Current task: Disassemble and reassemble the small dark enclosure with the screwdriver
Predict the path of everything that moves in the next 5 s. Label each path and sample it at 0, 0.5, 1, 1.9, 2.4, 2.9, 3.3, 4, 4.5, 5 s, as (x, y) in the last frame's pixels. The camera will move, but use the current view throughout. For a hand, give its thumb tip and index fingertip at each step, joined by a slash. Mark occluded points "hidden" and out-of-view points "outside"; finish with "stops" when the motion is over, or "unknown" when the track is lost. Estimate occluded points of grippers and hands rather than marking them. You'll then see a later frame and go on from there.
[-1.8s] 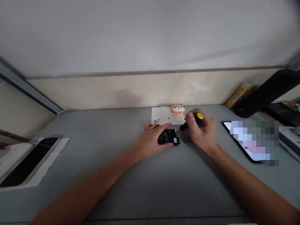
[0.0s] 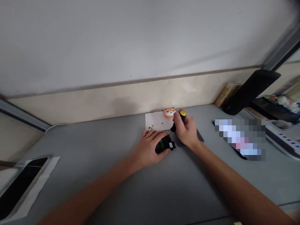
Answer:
black and yellow screwdriver: (176, 124) (176, 121) (179, 124) (177, 123) (177, 123) (176, 123) (175, 121) (178, 124) (178, 115) (180, 116)
left hand: (168, 148)/(168, 136) (167, 148)/(166, 143) (168, 147)/(165, 144) (168, 147)/(166, 143) (167, 146)/(166, 143) (167, 147)/(166, 142) (167, 147)/(166, 142) (168, 147)/(166, 142) (168, 147)/(166, 142) (155, 133)/(156, 132)
right hand: (173, 112)/(176, 121) (168, 112)/(171, 114) (176, 106)/(183, 117) (180, 106)/(182, 117) (176, 111)/(181, 117) (181, 104)/(181, 115) (183, 100)/(177, 112) (179, 109)/(183, 117) (180, 106)/(180, 112) (188, 100)/(184, 113)

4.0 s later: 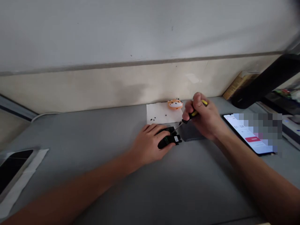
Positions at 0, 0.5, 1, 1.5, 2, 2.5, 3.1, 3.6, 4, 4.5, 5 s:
black and yellow screwdriver: (190, 115) (188, 105) (189, 107) (186, 109) (186, 110) (182, 111) (179, 114) (180, 113) (180, 113) (178, 116) (176, 111)
tiny dark screw: (166, 115) (166, 115) (163, 120) (162, 124) (163, 124) (159, 128) (160, 129) hidden hidden hidden hidden
left hand: (173, 141)/(171, 136) (173, 142)/(171, 136) (159, 126)/(160, 125) (161, 125)/(162, 127) (161, 125)/(163, 127) (148, 123)/(155, 123) (150, 126)/(155, 123) (149, 126)/(154, 120) (151, 127)/(155, 122) (156, 127)/(162, 128) (155, 129)/(161, 127)
right hand: (196, 94)/(195, 107) (192, 93)/(190, 102) (203, 86)/(194, 103) (197, 89)/(189, 105) (197, 90)/(190, 105) (187, 94)/(184, 108) (182, 97)/(180, 110) (184, 95)/(183, 110) (183, 97)/(183, 110) (175, 105)/(180, 111) (172, 95)/(174, 96)

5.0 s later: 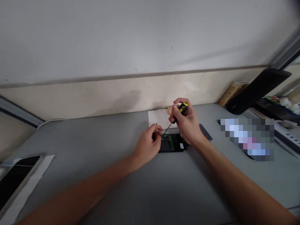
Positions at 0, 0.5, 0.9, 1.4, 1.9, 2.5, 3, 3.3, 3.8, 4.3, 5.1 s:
black and yellow screwdriver: (176, 117) (175, 120) (177, 122) (177, 121) (178, 121) (176, 115) (197, 118) (196, 126) (186, 129) (183, 118) (184, 117)
dark enclosure base with green circuit board: (172, 143) (172, 142) (173, 142) (173, 142) (173, 143) (174, 142) (174, 143) (175, 143) (172, 142) (165, 144) (165, 144)
dark gray enclosure cover: (199, 134) (199, 134) (199, 134) (199, 134) (199, 134) (199, 134) (196, 136) (193, 136) (185, 138) (180, 139) (180, 139)
left hand: (157, 134)/(162, 132) (157, 134)/(162, 136) (157, 134)/(162, 135) (157, 135)/(162, 136) (157, 136)/(163, 137) (159, 140)/(166, 139) (169, 148)/(173, 140) (171, 149)/(174, 138) (173, 150)/(174, 137) (173, 150)/(171, 129) (175, 154)/(171, 129)
right hand: (172, 103)/(174, 104) (177, 101)/(177, 112) (172, 104)/(178, 113) (172, 104)/(180, 111) (174, 103)/(180, 112) (178, 99)/(174, 106) (187, 130)/(180, 114) (197, 147)/(181, 125) (190, 149)/(173, 132) (172, 124)/(169, 120) (174, 113)/(173, 117)

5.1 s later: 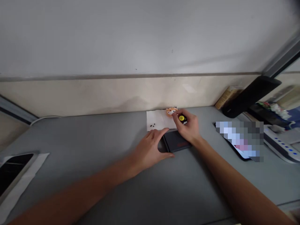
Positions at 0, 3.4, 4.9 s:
left hand: (172, 155)/(169, 130) (173, 154)/(170, 138) (175, 156)/(170, 138)

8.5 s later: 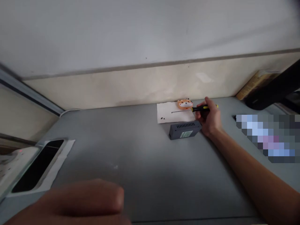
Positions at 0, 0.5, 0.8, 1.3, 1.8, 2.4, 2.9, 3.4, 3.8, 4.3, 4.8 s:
black and yellow screwdriver: (197, 109) (196, 109) (198, 108) (203, 112) (196, 116) (195, 116) (195, 117) (189, 111) (187, 111) (203, 111) (203, 115)
dark gray enclosure cover: (185, 130) (185, 130) (185, 130) (184, 130) (184, 130) (185, 130) (185, 130) (185, 129) (186, 129) (174, 129) (174, 129)
tiny dark screw: (172, 112) (172, 112) (173, 111) (180, 122) (174, 129) (174, 130) (175, 130) (167, 115) (164, 116) (182, 121) (183, 126)
right hand: (205, 93)/(200, 107) (205, 94)/(201, 107) (208, 92)/(201, 106) (213, 91)/(208, 107) (202, 95)/(200, 110) (199, 98)/(198, 111) (200, 98)/(199, 111) (193, 96)/(188, 109) (191, 97)/(187, 110) (208, 100)/(209, 107) (206, 102)/(208, 109)

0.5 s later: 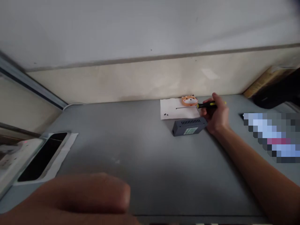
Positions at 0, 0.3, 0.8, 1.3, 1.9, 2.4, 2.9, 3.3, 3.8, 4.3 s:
black and yellow screwdriver: (202, 106) (205, 104) (211, 108) (203, 112) (201, 113) (201, 114) (195, 107) (192, 107) (210, 107) (209, 111)
dark gray enclosure cover: (189, 127) (189, 127) (188, 126) (189, 127) (190, 126) (190, 127) (190, 126) (190, 126) (178, 126) (178, 126)
tiny dark screw: (176, 108) (177, 107) (185, 119) (179, 125) (178, 126) (179, 126) (171, 110) (168, 112) (186, 117) (188, 123)
right hand: (213, 89)/(207, 103) (216, 87)/(208, 102) (223, 85)/(216, 103) (211, 90)/(207, 106) (207, 93)/(205, 107) (208, 93)/(206, 107) (200, 91)/(194, 106) (198, 92)/(193, 106) (216, 95)/(217, 103) (214, 98)/(216, 105)

